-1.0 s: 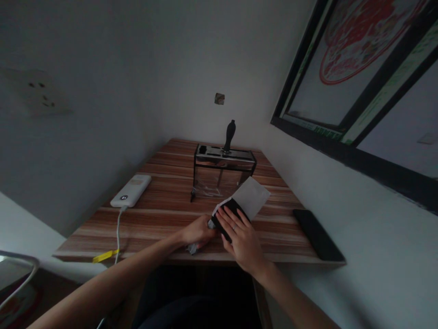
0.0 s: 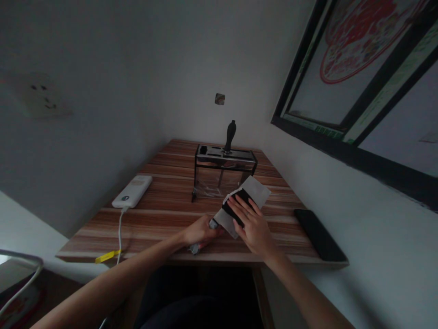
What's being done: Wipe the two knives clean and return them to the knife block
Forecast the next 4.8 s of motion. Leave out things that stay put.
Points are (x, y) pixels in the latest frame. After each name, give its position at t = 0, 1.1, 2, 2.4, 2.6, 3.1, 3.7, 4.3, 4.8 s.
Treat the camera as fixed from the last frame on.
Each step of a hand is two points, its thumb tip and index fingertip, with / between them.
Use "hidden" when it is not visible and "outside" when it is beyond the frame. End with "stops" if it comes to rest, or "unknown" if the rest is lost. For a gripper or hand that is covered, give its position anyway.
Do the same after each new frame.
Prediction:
steel cleaver with marbled handle: (229, 221) (229, 221) (237, 209) (238, 206) (227, 222) (232, 216) (236, 211) (237, 211) (237, 207)
black wiping cloth: (238, 207) (241, 203) (225, 221) (229, 218) (236, 208) (255, 186) (233, 210) (223, 224) (230, 214)
left hand: (224, 233)/(213, 237) (225, 232)/(214, 237) (221, 235)/(214, 238) (222, 234)/(213, 238) (225, 232)/(215, 236) (225, 233)/(213, 238) (224, 233)/(214, 238) (216, 238)/(220, 236) (222, 234)/(215, 238)
right hand: (236, 219)/(226, 200) (236, 214)/(228, 197) (221, 236)/(212, 216) (226, 233)/(216, 213) (232, 221)/(225, 203) (249, 196)/(245, 179) (228, 224)/(220, 205) (218, 238)/(209, 217) (226, 227)/(217, 208)

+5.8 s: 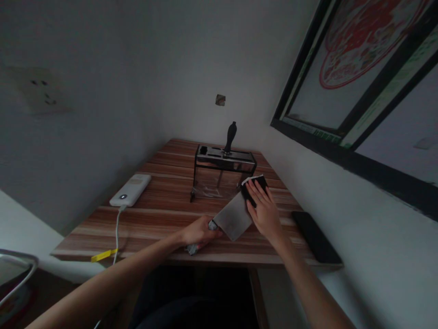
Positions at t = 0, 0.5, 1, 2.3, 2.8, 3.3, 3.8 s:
steel cleaver with marbled handle: (231, 217) (236, 212) (235, 211) (237, 220) (239, 220) (266, 150) (290, 75)
black wiping cloth: (255, 190) (221, 225) (222, 224) (281, 201) (262, 229) (252, 221) (253, 221)
left hand: (223, 235)/(213, 237) (217, 237)/(216, 238) (217, 236)/(216, 237) (225, 238)/(214, 240) (225, 240)/(215, 239) (229, 165)/(226, 164) (265, 34)/(265, 29)
right hand: (247, 200)/(244, 184) (216, 238)/(209, 216) (219, 239)/(209, 217) (288, 197)/(281, 194) (261, 207)/(252, 205) (259, 207)/(256, 202) (250, 187)/(251, 180)

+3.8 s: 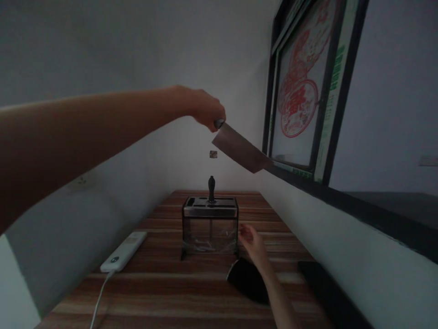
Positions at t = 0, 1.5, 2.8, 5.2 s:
steel cleaver with marbled handle: (237, 145) (225, 170) (223, 172) (223, 191)
left hand: (212, 131)/(214, 127) (237, 156)/(238, 151) (233, 155)/(235, 152) (228, 182)/(232, 175)

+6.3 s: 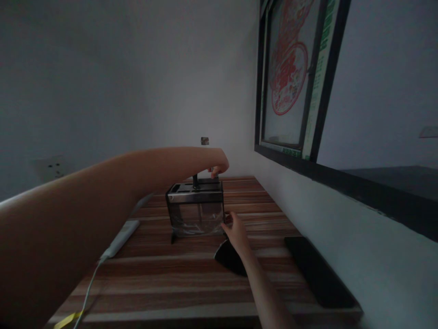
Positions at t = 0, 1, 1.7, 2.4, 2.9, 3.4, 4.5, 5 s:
steel cleaver with marbled handle: (211, 192) (211, 195) (212, 195) (211, 194) (211, 194) (211, 194) (213, 195) (243, 190)
black wiping cloth: (232, 258) (232, 258) (232, 258) (232, 258) (228, 254) (217, 272) (223, 271) (223, 271)
clear knife block with black frame: (196, 209) (196, 209) (196, 209) (196, 209) (196, 209) (196, 209) (199, 208) (231, 202)
left hand: (214, 177)/(218, 175) (227, 178)/(228, 175) (227, 182)/(230, 178) (209, 189)/(216, 186) (157, 213)/(157, 207) (172, 223)/(175, 206) (175, 211)/(181, 195) (206, 204)/(208, 189)
right hand: (223, 224)/(224, 214) (224, 223)/(225, 214) (224, 224)/(225, 215) (225, 225)/(228, 213) (234, 260)/(229, 252) (222, 263)/(217, 257) (223, 209)/(220, 195) (256, 206)/(251, 193)

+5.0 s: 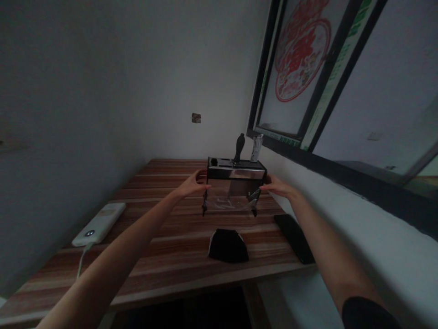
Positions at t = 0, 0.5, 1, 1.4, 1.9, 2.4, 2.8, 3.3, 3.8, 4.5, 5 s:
steel cleaver with marbled handle: (245, 175) (258, 180) stops
black wiping cloth: (228, 246) (228, 246) (228, 246) (228, 246) (228, 246) (228, 246) (228, 246) (228, 246) (235, 244) (253, 239) (256, 240)
clear knife block with black frame: (234, 186) (248, 191) stops
left hand: (210, 187)/(209, 171) (228, 194)/(224, 178) (228, 196)/(224, 179) (228, 196)/(224, 179) (229, 195)/(223, 177) (229, 195)/(224, 178) (229, 197)/(223, 177) (214, 245)/(222, 237) (222, 254)/(228, 245) (246, 250)/(250, 241) (205, 208)/(208, 211)
right hand: (259, 189)/(253, 178) (274, 193)/(268, 182) (274, 195)/(267, 183) (273, 194)/(269, 185) (271, 186)/(267, 186) (272, 193)/(269, 186) (272, 193)/(269, 185) (269, 226)/(267, 224) (245, 241)/(245, 240) (265, 235)/(263, 233) (215, 218)/(214, 217)

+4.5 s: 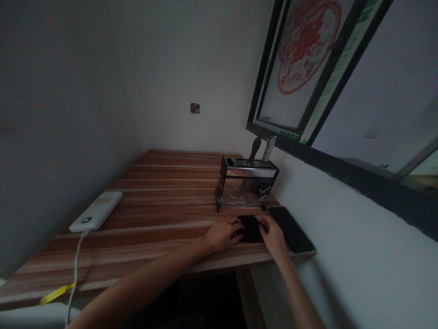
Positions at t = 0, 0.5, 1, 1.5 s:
left hand: (242, 238)/(246, 230) (203, 197)/(206, 200) (193, 194)/(198, 197) (192, 193)/(199, 196)
right hand: (260, 225)/(258, 223) (213, 207)/(211, 206) (192, 194)/(192, 193) (191, 195)/(189, 195)

